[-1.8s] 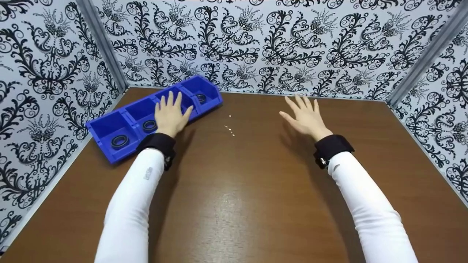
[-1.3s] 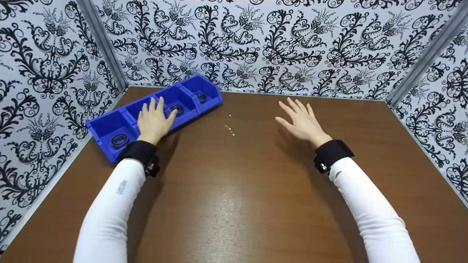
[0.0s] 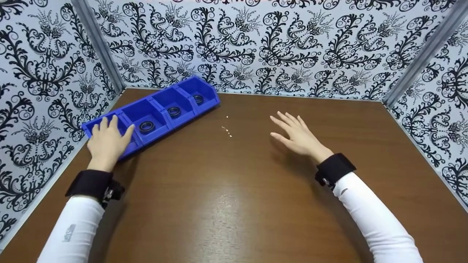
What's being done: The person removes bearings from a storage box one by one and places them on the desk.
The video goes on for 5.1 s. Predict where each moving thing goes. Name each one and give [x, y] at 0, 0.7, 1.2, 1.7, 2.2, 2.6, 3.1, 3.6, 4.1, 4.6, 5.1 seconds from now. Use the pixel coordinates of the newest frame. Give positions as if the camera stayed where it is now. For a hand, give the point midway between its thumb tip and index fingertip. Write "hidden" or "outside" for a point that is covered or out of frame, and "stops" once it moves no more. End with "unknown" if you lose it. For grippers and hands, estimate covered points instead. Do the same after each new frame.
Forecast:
blue four-compartment storage box: [158, 116] [158, 116] [158, 116] [157, 116] [157, 116] [157, 116] [158, 118] [160, 118] [164, 120] [167, 122] [171, 125]
left hand: [125, 122] [103, 134] [99, 149] [103, 150] [103, 151] [103, 152] [103, 151] [102, 149] [103, 149] [106, 150] [109, 149]

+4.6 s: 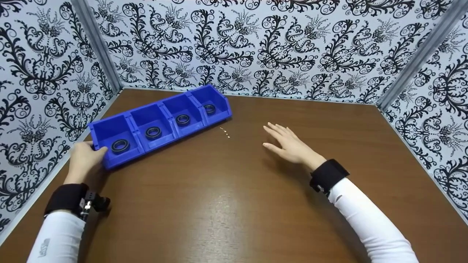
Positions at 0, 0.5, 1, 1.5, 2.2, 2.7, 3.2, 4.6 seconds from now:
blue four-compartment storage box: [165, 123] [169, 125] [174, 127] [179, 130] [186, 134] [190, 135] [193, 137] [202, 141]
left hand: [103, 150] [106, 149] [111, 149] [115, 150] [121, 150] [124, 151] [126, 151] [134, 152]

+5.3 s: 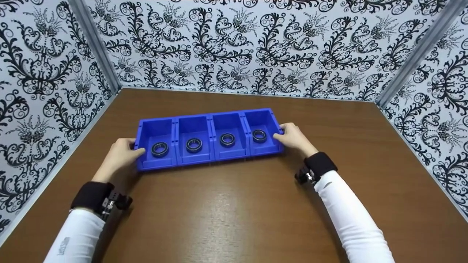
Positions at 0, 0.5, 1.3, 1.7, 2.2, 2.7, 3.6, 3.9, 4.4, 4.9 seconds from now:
blue four-compartment storage box: [211, 139] [218, 139] [230, 138] [236, 138] [242, 137] [246, 137] [250, 138] stops
left hand: [145, 149] [152, 146] [165, 143] [171, 142] [178, 139] [182, 138] [186, 137] stops
right hand: [276, 137] [284, 140] [296, 144] [302, 145] [308, 145] [312, 146] [316, 147] [316, 148] [316, 147] [318, 135]

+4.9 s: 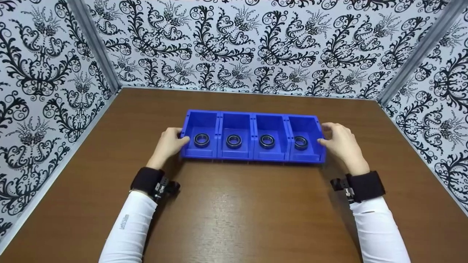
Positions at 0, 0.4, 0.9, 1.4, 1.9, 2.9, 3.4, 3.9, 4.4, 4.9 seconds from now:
black and silver ring bearing: [301, 142] [301, 142] [301, 142] [301, 141] [302, 139] [300, 139] [300, 138] [300, 136] [301, 134] [302, 133]
right hand: [322, 135] [313, 136] [303, 141] [299, 143] [298, 143] [296, 146] [298, 145] [299, 141] [299, 139] [300, 137]

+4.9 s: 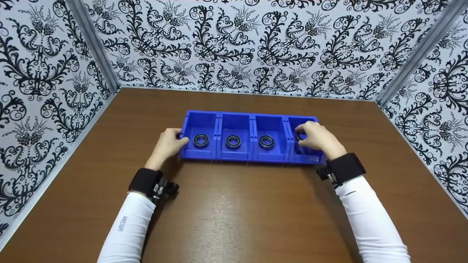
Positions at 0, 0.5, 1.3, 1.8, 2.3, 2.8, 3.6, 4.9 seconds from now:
black and silver ring bearing: [302, 135] [304, 132] [304, 130] [305, 131] [308, 132] [309, 135] [312, 143] [314, 160]
right hand: [299, 138] [301, 137] [301, 133] [302, 133] [304, 135] [306, 137] [308, 144] [309, 162]

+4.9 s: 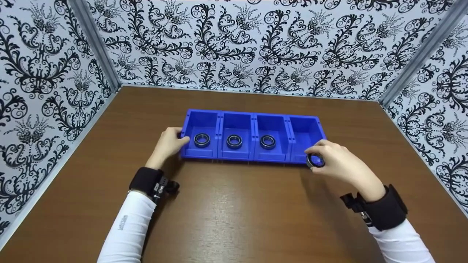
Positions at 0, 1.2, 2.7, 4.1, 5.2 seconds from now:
black and silver ring bearing: [315, 160] [316, 177] [316, 198] [315, 205] [315, 206]
right hand: [310, 162] [311, 180] [311, 204] [309, 210] [309, 211]

